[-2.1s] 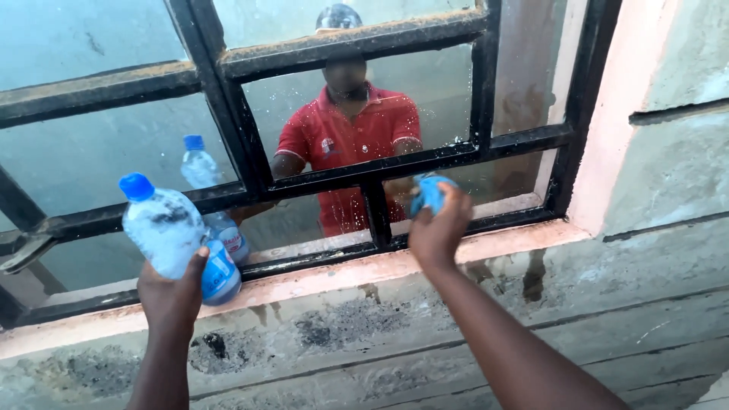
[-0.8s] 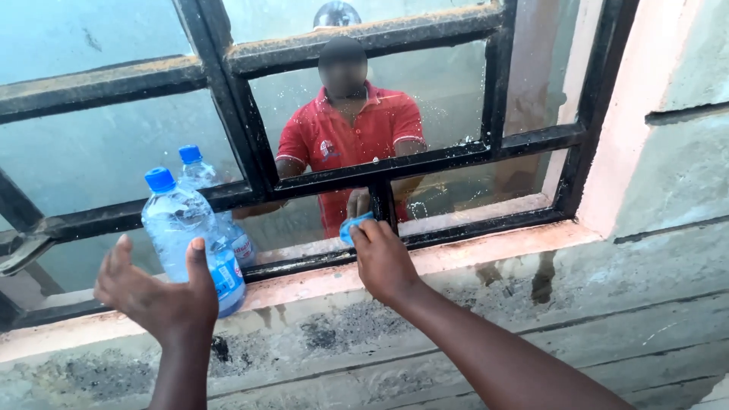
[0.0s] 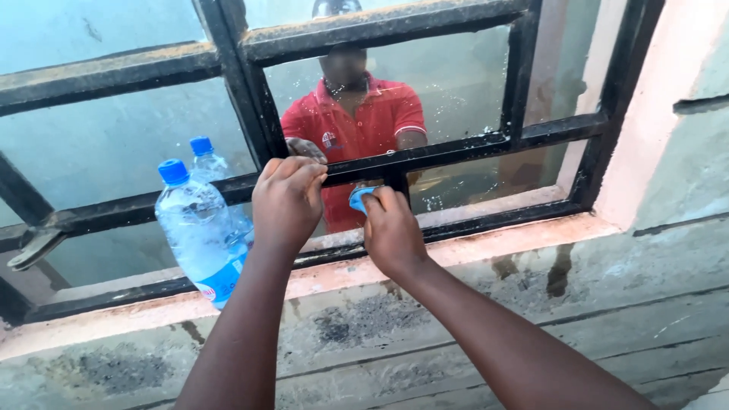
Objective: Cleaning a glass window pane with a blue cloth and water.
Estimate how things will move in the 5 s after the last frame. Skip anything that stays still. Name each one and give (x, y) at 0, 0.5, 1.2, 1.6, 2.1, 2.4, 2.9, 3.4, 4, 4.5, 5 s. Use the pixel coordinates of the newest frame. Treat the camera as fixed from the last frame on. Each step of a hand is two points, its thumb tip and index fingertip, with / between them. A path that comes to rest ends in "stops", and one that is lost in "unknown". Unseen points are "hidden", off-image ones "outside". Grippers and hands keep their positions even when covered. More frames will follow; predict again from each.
clear plastic bottle with blue cap: (202, 235) (202, 235) (202, 235) (207, 236) (97, 262) (104, 253) (81, 240) stops
blue cloth: (361, 199) (343, 199) (346, 215) (324, 232) (309, 233) (273, 243) (251, 222) (264, 213) (290, 228) (294, 224) (277, 210)
left hand: (320, 178)/(324, 171) (323, 179)/(325, 171) (265, 201)/(254, 187) (234, 244)/(150, 228) (121, 270)/(88, 263) (126, 264)/(88, 257) (138, 241)/(132, 226) (176, 205)/(177, 174) (185, 201)/(178, 173) stops
right hand: (370, 211)/(364, 195) (347, 221)/(339, 213) (358, 231)/(344, 217) (337, 244)/(324, 228) (322, 245)/(311, 226) (286, 255)/(273, 241) (266, 237)/(254, 221) (276, 227)/(267, 210) (299, 243)/(288, 233) (302, 238)/(294, 223) (284, 216)/(279, 203)

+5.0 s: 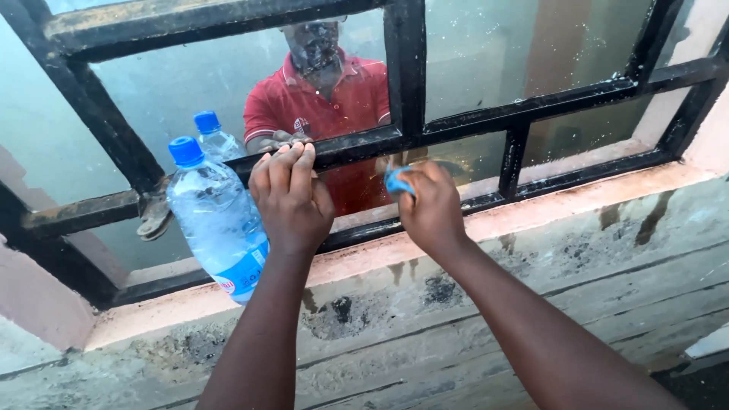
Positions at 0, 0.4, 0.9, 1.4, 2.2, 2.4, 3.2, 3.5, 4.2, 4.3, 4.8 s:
blue cloth: (399, 181) (389, 182) (376, 180) (363, 193) (348, 202) (349, 199) (345, 204) (360, 206) (367, 207) (361, 191) (338, 183)
right hand: (408, 187)/(401, 174) (397, 190)/(390, 172) (388, 190)/(380, 175) (370, 216)/(356, 207) (343, 233)/(337, 226) (349, 223)/(339, 211) (341, 228)/(338, 225) (370, 232)/(354, 229) (375, 221)/(365, 222) (372, 203)/(362, 188) (341, 201)/(335, 191)

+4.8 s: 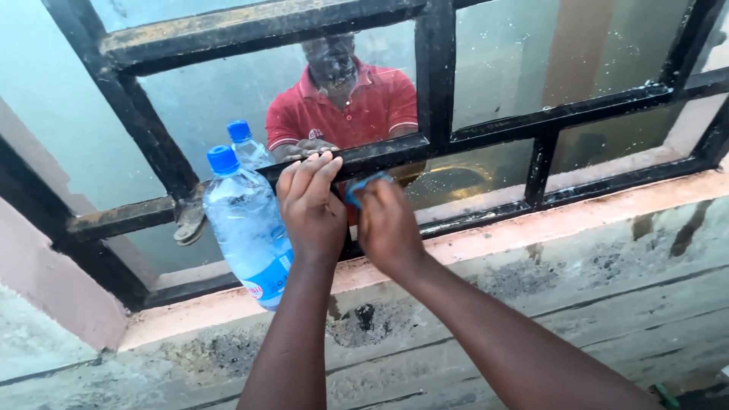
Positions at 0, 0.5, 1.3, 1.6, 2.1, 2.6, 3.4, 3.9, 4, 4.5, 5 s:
blue cloth: (362, 188) (352, 195) (354, 213) (362, 262) (365, 210) (355, 200) (387, 203) (423, 194) (413, 195) (411, 204) (451, 187)
right hand: (365, 206)/(360, 196) (361, 196)/(359, 182) (364, 221)/(358, 208) (366, 240)/(363, 231) (373, 214)/(367, 198) (360, 195)/(360, 183) (397, 187)/(400, 179) (436, 175)/(442, 167) (424, 181)/(428, 172) (420, 185)/(425, 180) (465, 172)/(474, 166)

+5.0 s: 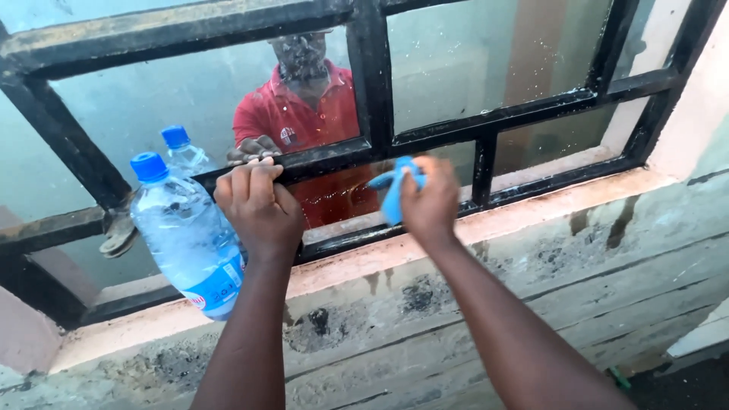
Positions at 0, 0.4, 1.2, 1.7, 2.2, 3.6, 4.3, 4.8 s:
blue cloth: (398, 188) (417, 184) (452, 176) (460, 175) (455, 198) (404, 218) (357, 228) (359, 234)
right hand: (409, 173)/(417, 168) (429, 168)/(435, 162) (461, 163)/(469, 153) (471, 161)/(479, 150) (461, 192)/(468, 187) (411, 205)/(412, 202) (361, 222)/(362, 212) (362, 221)/(362, 218)

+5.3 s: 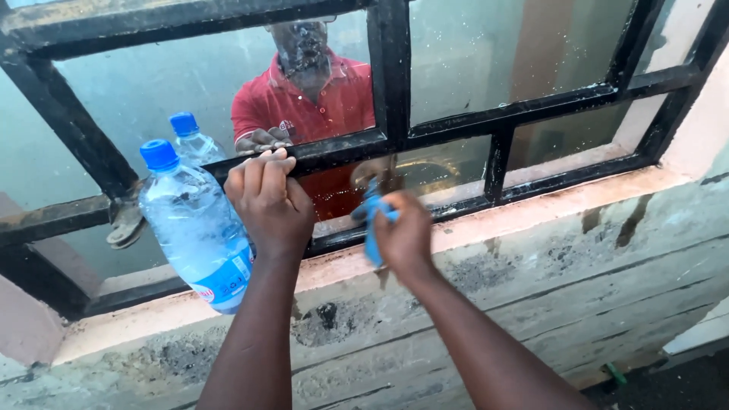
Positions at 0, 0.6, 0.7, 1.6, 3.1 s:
blue cloth: (375, 221) (370, 211) (361, 226) (324, 265) (377, 261)
left hand: (283, 175)/(290, 161) (283, 174)/(289, 161) (284, 176)/(289, 162) (286, 175)/(290, 161) (374, 246)/(364, 228)
right hand: (383, 208)/(381, 205) (373, 200)/(377, 194) (363, 210)/(365, 199) (322, 233)/(320, 225) (382, 238)/(378, 231)

